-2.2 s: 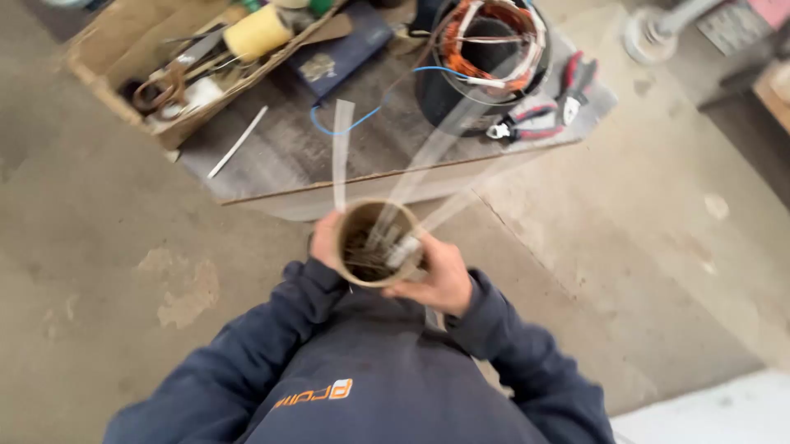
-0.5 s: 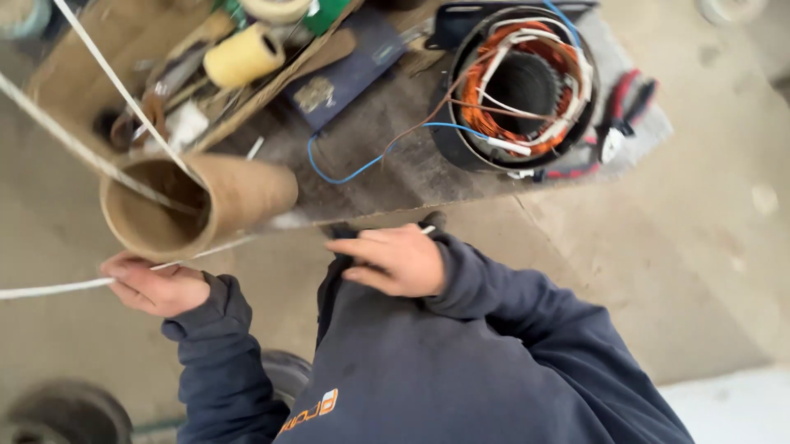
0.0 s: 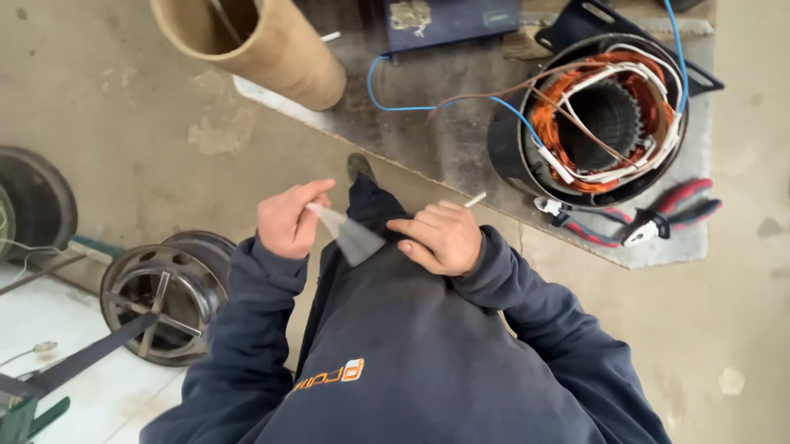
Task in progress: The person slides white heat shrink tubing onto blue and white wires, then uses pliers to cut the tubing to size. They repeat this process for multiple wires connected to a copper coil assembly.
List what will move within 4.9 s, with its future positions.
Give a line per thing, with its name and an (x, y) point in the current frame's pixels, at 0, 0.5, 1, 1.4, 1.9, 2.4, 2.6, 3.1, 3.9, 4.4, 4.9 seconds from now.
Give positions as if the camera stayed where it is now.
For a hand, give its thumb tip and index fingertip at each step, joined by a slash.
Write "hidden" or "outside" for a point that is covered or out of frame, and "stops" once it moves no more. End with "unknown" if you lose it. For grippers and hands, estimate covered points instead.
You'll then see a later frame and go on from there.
long white heat shrink tubing: (318, 211) (320, 159) (317, 158) (328, 141) (344, 153) (323, 170) (315, 161) (301, 145) (332, 196) (327, 169) (260, 145)
thin white sleeve piece: (475, 199) (456, 131) stops
blue lead wire: (426, 109) (426, 109) (426, 109) (422, 122) (436, 138) (419, 123) (420, 113) (421, 111) (439, 107) (435, 117) (439, 122)
left hand: (315, 201)/(328, 182) (328, 179)/(336, 176) (306, 157)/(325, 151) (319, 144)/(329, 147) (344, 167)/(354, 163) (328, 169)/(337, 157) (319, 151)/(325, 131) (313, 135)/(314, 129) (322, 200)/(322, 195) (340, 179)/(360, 173) (339, 176)/(360, 154)
right hand: (401, 246)/(393, 225) (375, 195)/(369, 177) (336, 136)/(352, 91) (358, 140)/(371, 129) (409, 183)/(405, 165) (365, 169)/(363, 142) (363, 152)/(368, 132) (362, 139)/(367, 123) (397, 162)/(396, 148) (391, 169)/(387, 155) (386, 178)/(375, 159)

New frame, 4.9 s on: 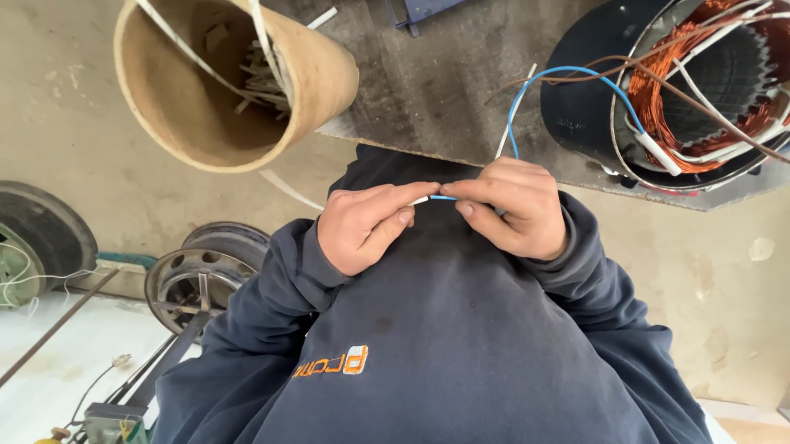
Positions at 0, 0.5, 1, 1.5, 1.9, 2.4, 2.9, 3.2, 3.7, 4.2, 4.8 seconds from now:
long white heat shrink tubing: (311, 205) (301, 198) (278, 198) (290, 198) (201, 189) (335, 181) (413, 174) (663, 55) (632, 39) (633, 43) (621, 40)
blue lead wire: (511, 117) (508, 121) (499, 119) (496, 112) (512, 98) (580, 58) stops
left hand: (409, 216)/(429, 185) (407, 214)/(424, 185) (398, 217)/(405, 195) (413, 216)/(402, 208) (320, 176)/(316, 168) (433, 207)/(449, 169) (592, 249)/(646, 229) (621, 38)/(645, 35) (608, 13)/(617, 8) (613, 14)/(628, 3) (605, 12)/outside
right hand: (463, 204)/(450, 189) (456, 204)/(442, 189) (441, 208)/(441, 192) (424, 213)/(428, 193) (450, 168)/(458, 156) (456, 223)/(453, 191) (661, 243)/(701, 244) (641, 169)/(671, 176) (643, 132)/(664, 124) (646, 133)/(670, 117) (642, 132)/(655, 126)

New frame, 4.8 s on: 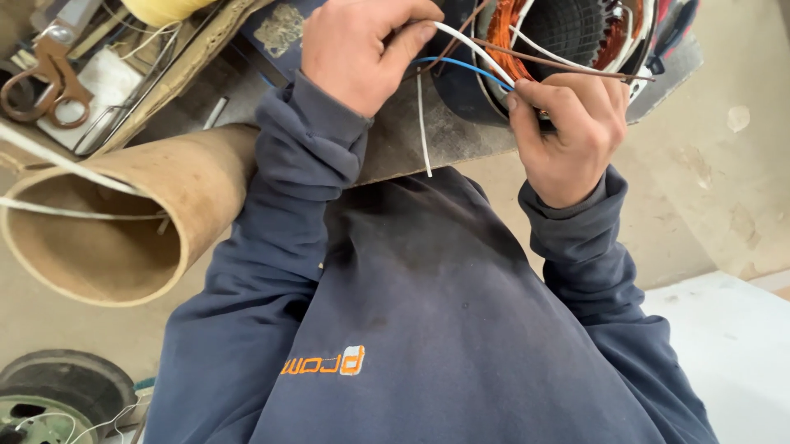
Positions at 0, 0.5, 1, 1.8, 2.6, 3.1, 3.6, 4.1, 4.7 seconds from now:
long white heat shrink tubing: (459, 37) (464, 24) (458, 21) (411, 127) (426, 210) (363, 276) (337, 293) (311, 288) (317, 293)
red and blue side cutters: (583, 120) (583, 120) (583, 120) (583, 120) (550, 175) (427, 252) (416, 271) (430, 234) (361, 248)
left hand: (432, 23)/(433, 9) outside (437, 4)/outside (382, 114)/(376, 123) (398, 234)/(400, 235) (342, 294)/(347, 293) (315, 311)/(320, 308) (289, 310)/(298, 304) (297, 313)/(299, 309)
right hand: (520, 100)/(525, 93) (520, 97)/(525, 92) (517, 98)/(523, 95) (683, 119)/(695, 103) (550, 217)/(528, 187) (405, 312)/(402, 273) (386, 327)/(355, 296) (383, 302)/(369, 277) (339, 307)/(311, 283)

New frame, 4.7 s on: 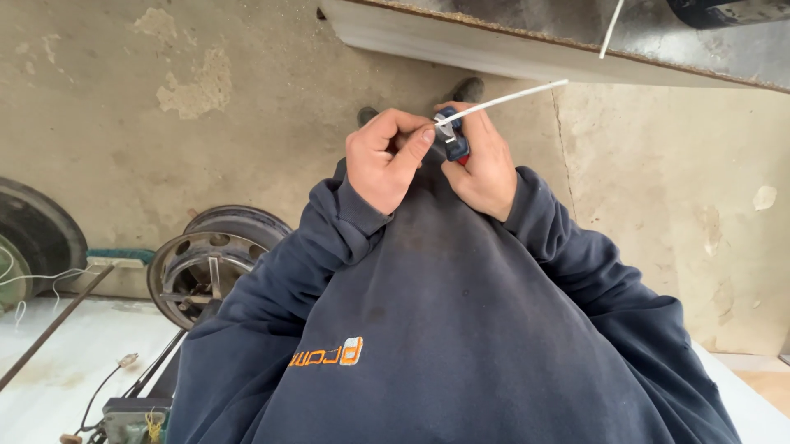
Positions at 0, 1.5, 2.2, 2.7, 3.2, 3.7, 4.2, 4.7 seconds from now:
long white heat shrink tubing: (463, 112) (444, 128) (295, 80) (131, 26) outside outside outside outside
short white heat shrink sleeve: hidden hidden (462, 103) (567, 11) outside outside outside outside
red and blue side cutters: (452, 136) (441, 154) (447, 162) (551, 137) (737, 45) (718, 59) (715, 63) (733, 48)
left hand: (429, 129)/(426, 131) (438, 140)/(434, 125) (437, 141)/(445, 142) outside unknown
right hand: (454, 158)/(445, 109) (434, 163)/(432, 136) (433, 160)/(440, 146) (552, 142)/(566, 115) (718, 58)/(777, 15) (747, 57)/(766, 12) (754, 50)/(777, 1) (755, 55)/outside

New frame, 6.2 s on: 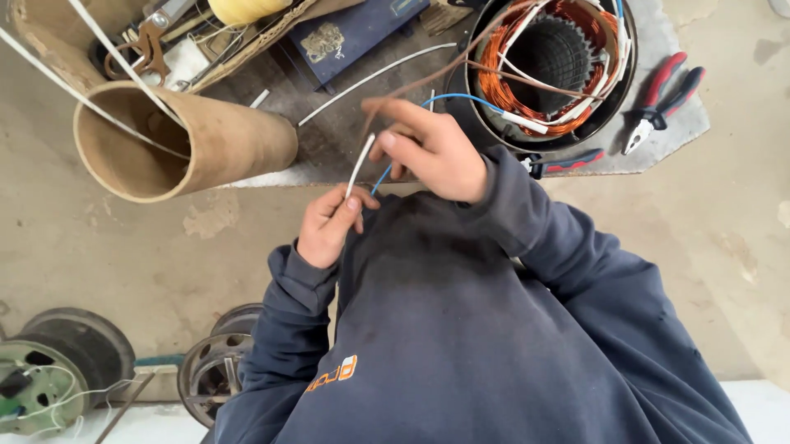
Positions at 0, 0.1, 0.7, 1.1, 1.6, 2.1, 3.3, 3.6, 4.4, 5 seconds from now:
short white heat shrink sleeve: (359, 165) (354, 167) (375, 238) (343, 251) (304, 245) (341, 262) (311, 255) (313, 254) (326, 253) (327, 235)
blue lead wire: (413, 111) (401, 156) (452, 157) (458, 144) (467, 149) (468, 167) (458, 155) (455, 154) (454, 154) (449, 139)
left hand: (352, 197)/(368, 204) (356, 202)/(372, 208) (348, 249)/(356, 250) (318, 261)/(321, 256) (287, 257)/(289, 247) (316, 273)/(329, 260) (309, 261)/(310, 249) (310, 260)/(310, 249) (315, 259)/(318, 243) (322, 245)/(319, 230)
right hand: (391, 145)/(372, 131) (386, 138)/(374, 102) (405, 213)/(406, 192) (341, 247)/(339, 228) (328, 242)/(311, 231) (354, 273)/(345, 259) (356, 248)/(359, 240) (352, 248)/(354, 240) (351, 252)/(354, 240) (345, 234)/(335, 223)

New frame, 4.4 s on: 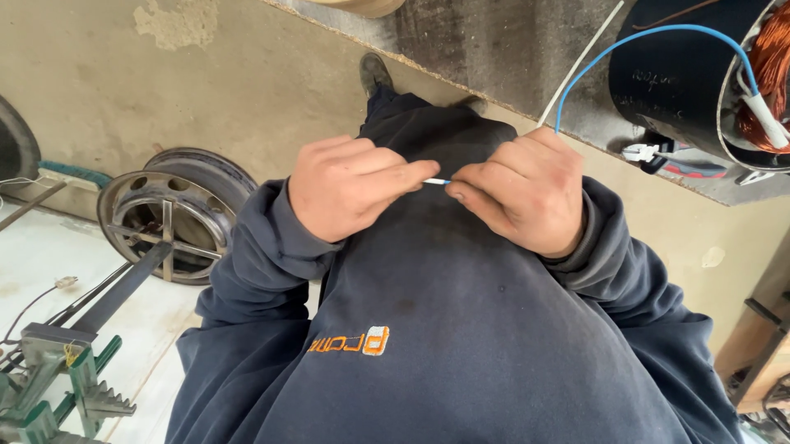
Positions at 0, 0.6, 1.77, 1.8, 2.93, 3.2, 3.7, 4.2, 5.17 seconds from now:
short white heat shrink sleeve: (431, 181) (443, 158) (467, 137) (470, 134) (442, 124) (458, 115) (507, 91) (556, 73) (622, 50)
blue lead wire: (564, 96) (575, 73) (663, 72) (659, 73) (551, 73) (555, 63) (587, 50) (441, 110) (493, 83)
left hand: (409, 181)/(429, 166) (427, 167)/(436, 148) (456, 148)/(460, 124) (459, 145)/(465, 121) (413, 147)/(420, 115) (417, 148)/(419, 127) (416, 144)/(419, 128) (396, 135)/(399, 118) (390, 123)/(396, 101)
right hand: (454, 188)/(469, 178) (455, 162)/(452, 144) (505, 131)/(508, 98) (502, 131)/(507, 100) (471, 129)/(440, 111) (488, 114)/(464, 107) (508, 101)/(473, 98) (535, 85)/(502, 70) (662, 78)/(623, 68)

